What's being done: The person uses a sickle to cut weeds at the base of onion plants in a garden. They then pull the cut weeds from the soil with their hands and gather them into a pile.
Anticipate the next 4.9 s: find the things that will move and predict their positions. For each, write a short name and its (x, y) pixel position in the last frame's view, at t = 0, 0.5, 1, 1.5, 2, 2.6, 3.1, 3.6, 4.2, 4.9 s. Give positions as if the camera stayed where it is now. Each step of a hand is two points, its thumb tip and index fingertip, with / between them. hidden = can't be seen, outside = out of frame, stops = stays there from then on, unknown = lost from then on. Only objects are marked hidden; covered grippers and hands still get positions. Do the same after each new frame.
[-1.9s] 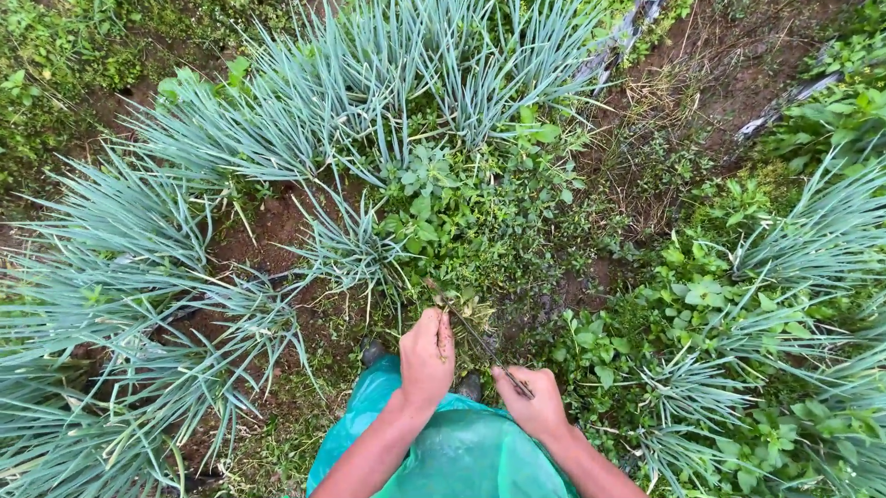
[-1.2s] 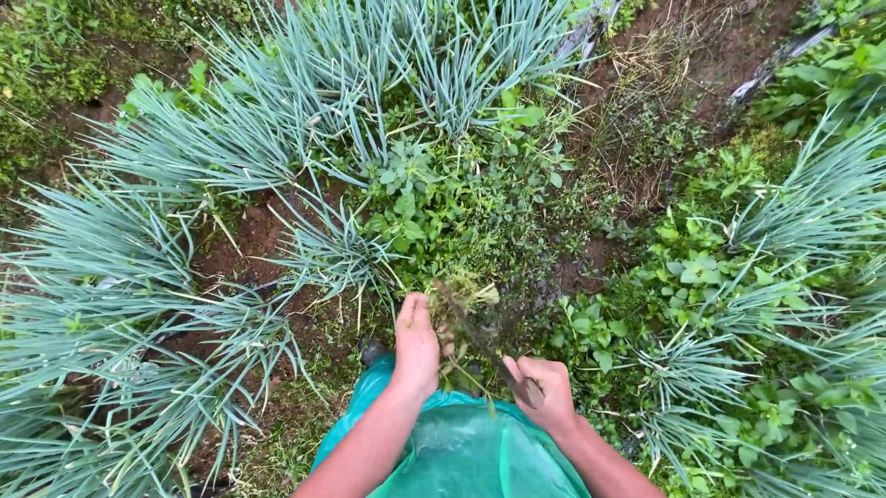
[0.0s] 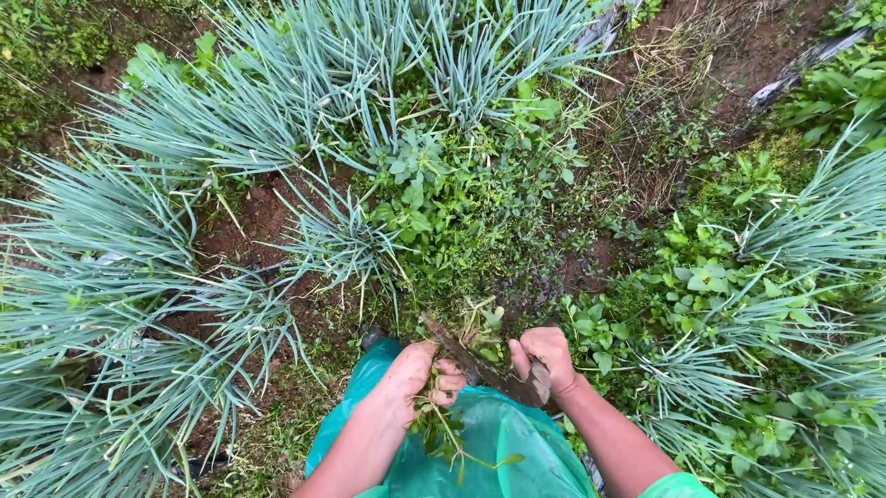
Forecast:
curved metal sickle: (487, 371) (517, 355) (483, 350) (484, 348) (487, 343) (483, 338) (491, 337) (523, 344) (478, 362) (471, 335)
bunch of leafy weeds: (443, 387) (435, 348) (448, 342) (446, 323) (457, 318) (450, 313) (462, 310) (461, 298) (431, 308) (442, 306)
left hand: (442, 350)/(438, 359) (409, 310)/(425, 323) (443, 329)/(416, 294) (435, 335)/(433, 304) (435, 336)/(451, 331) (435, 328)/(443, 307) (440, 338)/(458, 326) (452, 322)/(455, 305) (418, 316)/(420, 319) (429, 308)/(431, 312)
right hand: (513, 339)/(536, 365) (535, 357)/(548, 384) (500, 361)/(523, 387) (504, 363)/(522, 390) (506, 363)/(523, 390) (502, 359)/(517, 387) (498, 362)/(513, 390) (523, 359)/(534, 390) (492, 380)/(521, 402) (486, 354)/(508, 379)

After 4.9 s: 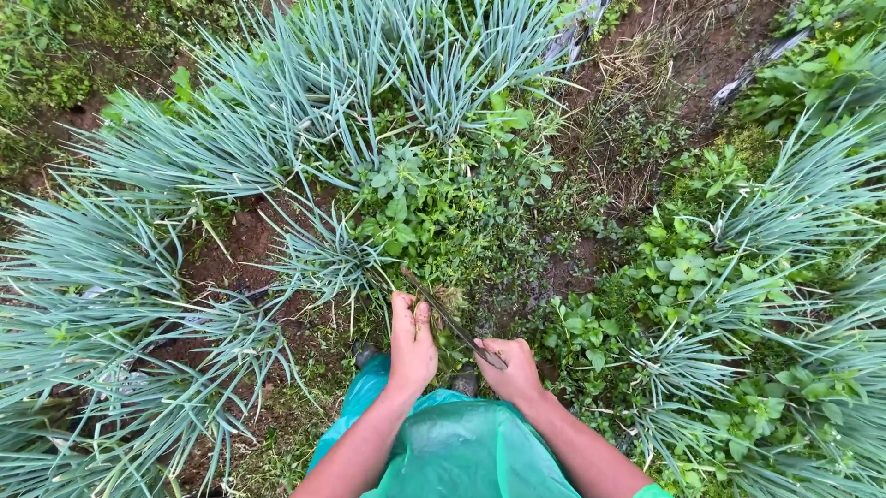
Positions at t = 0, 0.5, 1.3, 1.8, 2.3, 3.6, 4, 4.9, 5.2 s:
curved metal sickle: (460, 329) (505, 321) (484, 346) (480, 351) (482, 355) (435, 372) (398, 358) (294, 359) (292, 348)
bunch of leafy weeds: (429, 302) (440, 294) (416, 294) (418, 305) (424, 318) (388, 376) (337, 378) (211, 331) (214, 319)
left hand: (416, 304)/(419, 308) (438, 315)/(441, 304) (418, 327)/(422, 318) (420, 337)/(427, 314) (428, 333)/(424, 317) (372, 361)/(382, 360) (330, 358)/(338, 361) (199, 326)/(218, 331) (211, 319)/(211, 321)
right hand: (476, 347)/(499, 369) (500, 350)/(516, 374) (489, 363)/(509, 390) (483, 368)/(503, 394) (486, 372)/(504, 398) (451, 385)/(477, 396) (426, 369)/(448, 382) (317, 374)/(335, 388) (312, 365)/(331, 380)

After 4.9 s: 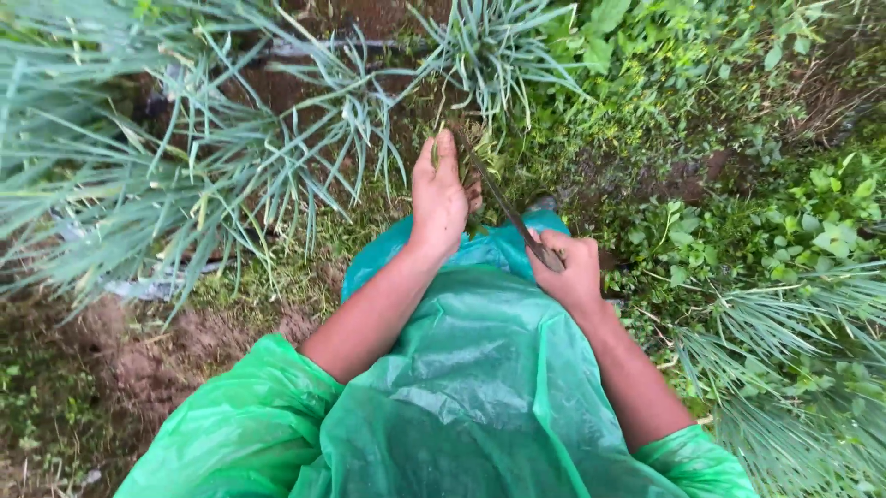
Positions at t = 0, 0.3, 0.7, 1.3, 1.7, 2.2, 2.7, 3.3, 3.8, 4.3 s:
curved metal sickle: (509, 210) (517, 199) (525, 204) (555, 230) (573, 226) (609, 169) (615, 134) (628, 140) (556, 203) (554, 206)
bunch of leafy weeds: (457, 149) (452, 128) (458, 131) (514, 152) (532, 158) (517, 171) (543, 193) (564, 204) (513, 181) (510, 179)
left hand: (448, 136)/(461, 150) (467, 134)/(433, 122) (473, 147)/(467, 135) (505, 173)/(506, 156) (512, 181)/(524, 165) (522, 193)/(528, 179) (548, 200)/(555, 188) (555, 228)/(553, 203) (502, 198)/(507, 199) (494, 193)/(500, 182)
right hand: (533, 240)/(558, 269) (534, 230)/(561, 260) (540, 234)/(567, 265) (560, 259)/(585, 291) (568, 257)/(594, 286) (585, 227)/(587, 237) (564, 206)/(570, 195) (572, 211)/(579, 208) (570, 237)/(560, 248) (563, 249)/(559, 258)

